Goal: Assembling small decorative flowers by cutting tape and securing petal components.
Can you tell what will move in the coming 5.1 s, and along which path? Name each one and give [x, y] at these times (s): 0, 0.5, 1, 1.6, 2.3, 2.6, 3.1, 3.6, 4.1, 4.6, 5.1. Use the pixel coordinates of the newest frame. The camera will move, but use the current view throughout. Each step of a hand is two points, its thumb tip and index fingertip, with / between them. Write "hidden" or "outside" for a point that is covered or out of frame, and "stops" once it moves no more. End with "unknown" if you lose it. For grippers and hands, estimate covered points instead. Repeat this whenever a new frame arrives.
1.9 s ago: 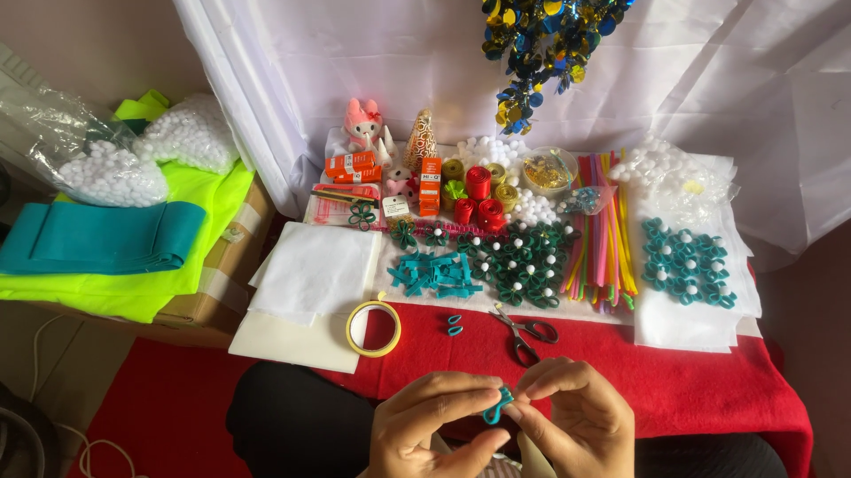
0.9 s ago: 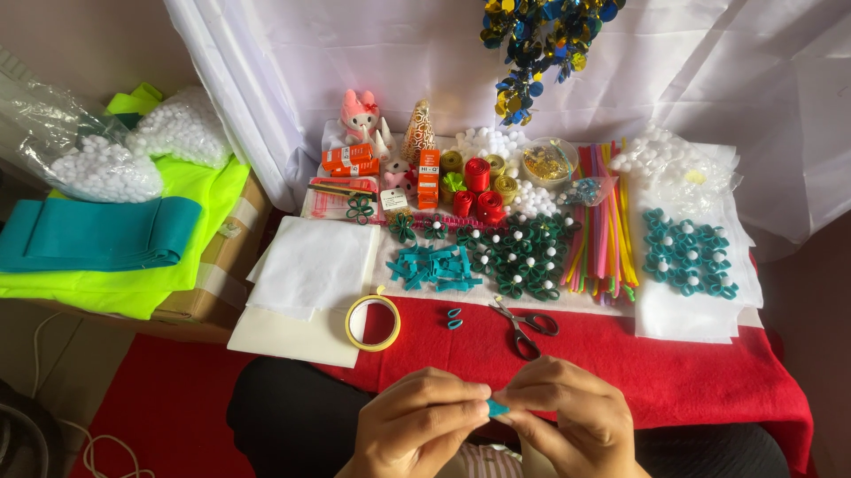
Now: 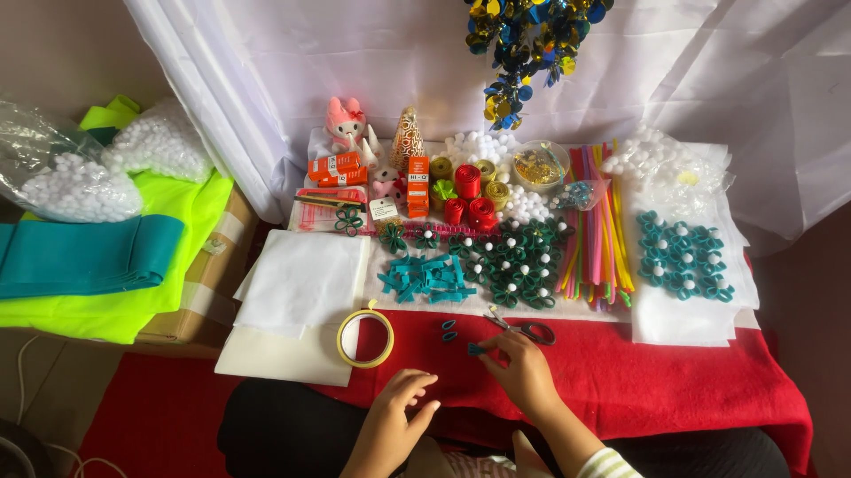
teal ribbon petal cluster: [476, 349] [484, 331] [484, 331] [478, 333] [472, 337] [469, 346] stops
small yellow tape piece: [493, 309] hidden hidden [496, 311] hidden hidden hidden [484, 424] hidden hidden hidden
left hand: [436, 404]/[438, 380] [447, 403]/[450, 379] [457, 385]/[461, 368] [473, 336]/[494, 321] [462, 349]/[470, 341] [451, 361]/[457, 355] [473, 356]/[471, 337] [476, 392]/[474, 389] [491, 417]/[482, 411] [482, 414]/[482, 408] [485, 412]/[488, 412]
right hand: [480, 357]/[480, 348] [500, 314]/[499, 307] [498, 314]/[496, 310] [499, 312]/[497, 312] [498, 327]/[494, 320] [487, 343]/[475, 334] [504, 356]/[492, 343] [517, 433]/[487, 396] [526, 466]/[491, 408] [519, 474]/[490, 410] [523, 467]/[496, 415]

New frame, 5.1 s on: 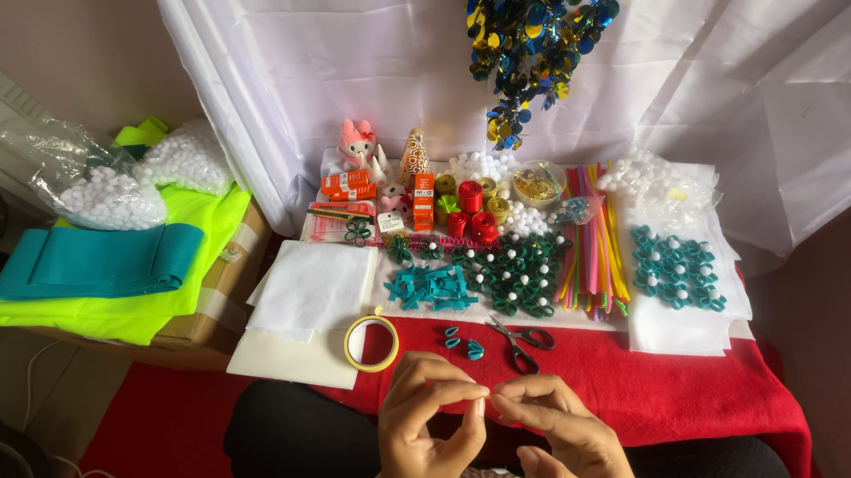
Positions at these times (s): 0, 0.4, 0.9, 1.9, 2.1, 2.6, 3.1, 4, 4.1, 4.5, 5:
small yellow tape piece: [488, 393] [493, 379] [484, 362] [491, 362] [490, 362] [479, 371] [477, 367] [483, 367] [484, 369] [489, 400] [490, 392]
left hand: [483, 392]/[486, 391] [489, 380]/[493, 378] [481, 364]/[480, 354] [472, 379]/[484, 352] [474, 383]/[488, 359] [475, 378]/[476, 366] [469, 365]/[474, 359] [462, 383]/[480, 364] [464, 385]/[480, 363] [478, 388]/[490, 390] [489, 395]/[486, 394]
right hand: [519, 449]/[494, 401] [507, 395]/[497, 385] [489, 370]/[484, 362] [490, 367]/[493, 366] [490, 369]/[495, 366] [483, 379]/[484, 375] [483, 373]/[479, 370] [485, 372]/[488, 374] [487, 375]/[492, 379] [497, 406]/[495, 406] [489, 399]/[497, 405]

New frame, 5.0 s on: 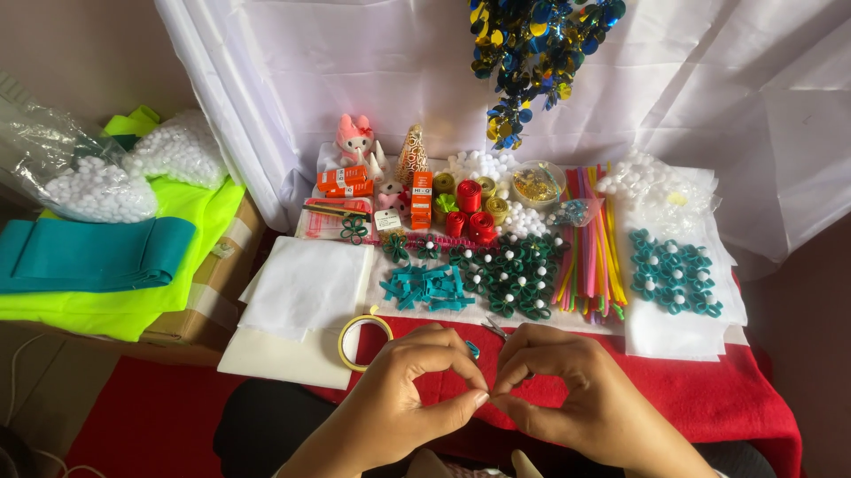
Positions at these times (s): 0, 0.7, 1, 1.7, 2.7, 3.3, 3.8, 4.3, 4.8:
teal ribbon petal cluster: [472, 349] [472, 349] [472, 349] [471, 350] [479, 342] [492, 381] [499, 383] [492, 385] [476, 382]
small yellow tape piece: [489, 394] [486, 361] [487, 358] [518, 349] [540, 363] [514, 417] [513, 389] [509, 387] [492, 385]
left hand: [487, 397]/[485, 397] [480, 356]/[482, 363] [479, 354]/[482, 360] [486, 353]/[489, 340] [481, 348]/[491, 335] [500, 389]/[500, 374] [507, 389]/[510, 374] [503, 388]/[503, 375] [489, 384]/[486, 375]
right hand: [488, 401]/[496, 408] [495, 370]/[493, 367] [494, 363]/[492, 367] [528, 354]/[525, 354] [547, 366]/[542, 370] [516, 416]/[520, 423] [520, 392]/[521, 390] [510, 387]/[517, 390] [510, 382]/[510, 382]

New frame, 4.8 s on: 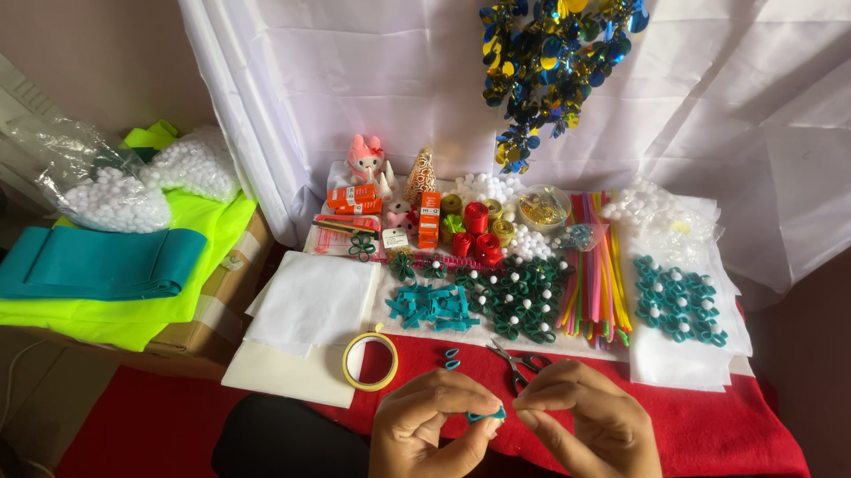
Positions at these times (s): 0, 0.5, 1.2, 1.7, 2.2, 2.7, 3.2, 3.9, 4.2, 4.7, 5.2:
teal ribbon petal cluster: [487, 414] [490, 417] [447, 381] [427, 365] [460, 372] [496, 398] [506, 398] [514, 404] [511, 413] [509, 408] [501, 379]
teal ribbon petal loop: [452, 364] [452, 364] [452, 364] [449, 370] [489, 382] [500, 439] [505, 431] [505, 424] hidden hidden hidden
small yellow tape piece: [503, 418] [504, 421] [459, 387] [436, 372] [464, 382] [505, 409] hidden hidden hidden hidden hidden
left hand: [500, 417]/[498, 408] [502, 419]/[497, 413] [454, 390]/[455, 375] [428, 378]/[431, 358] [453, 383]/[456, 372] [493, 413]/[492, 402] [495, 415]/[498, 402] [518, 443]/[506, 409] [502, 430]/[501, 413] [499, 424]/[498, 420] [494, 402]/[482, 389]
right hand: [520, 416]/[520, 415] [509, 423]/[512, 417] [479, 375]/[478, 372] [457, 375]/[454, 368] [495, 388]/[494, 382] [514, 449]/[524, 435] [518, 436]/[544, 423] [515, 427]/[538, 417] [512, 439]/[506, 397] [507, 427]/[507, 415] [500, 398]/[515, 384]

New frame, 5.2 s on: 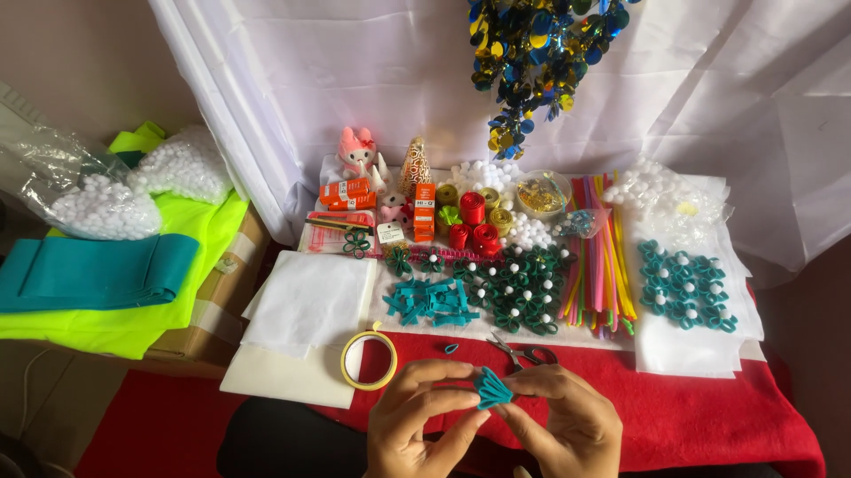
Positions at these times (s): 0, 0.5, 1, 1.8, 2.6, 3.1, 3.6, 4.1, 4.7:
teal ribbon petal cluster: [492, 389] [478, 358] [469, 382] stops
yellow tape roll: [368, 360] [368, 360] [373, 365] [440, 438] outside outside outside outside outside
black-handled scissors: [517, 355] [517, 355] [515, 362] [593, 409] outside outside outside outside outside
left hand: [487, 410]/[474, 399] [439, 362]/[429, 338] [392, 390]/[362, 332] outside/[447, 419] outside outside/[503, 443] outside/[489, 461] outside/[499, 463] outside/[499, 461]
right hand: [496, 403]/[511, 389] [481, 370]/[485, 363] [519, 381]/[527, 358] [578, 428]/[568, 387] [523, 435]/[558, 422] [518, 444]/[551, 427] outside outside outside

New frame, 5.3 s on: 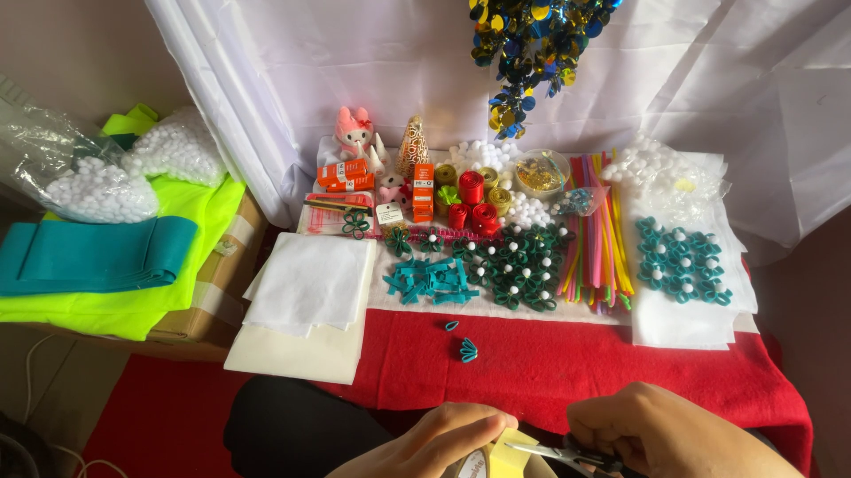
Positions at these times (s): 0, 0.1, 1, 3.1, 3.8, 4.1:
yellow tape roll: [492, 463] [492, 463] [492, 461] hidden [464, 455] [389, 345]
black-handled scissors: [566, 454] [567, 453] [566, 453] [570, 445] [558, 407] [550, 374]
small yellow tape piece: hidden hidden hidden [518, 432] [504, 382] [517, 344]
right hand: outside/[633, 459] outside/[632, 462] outside/[626, 467] outside/[635, 458] [543, 451]/[597, 419] [536, 414]/[561, 378]

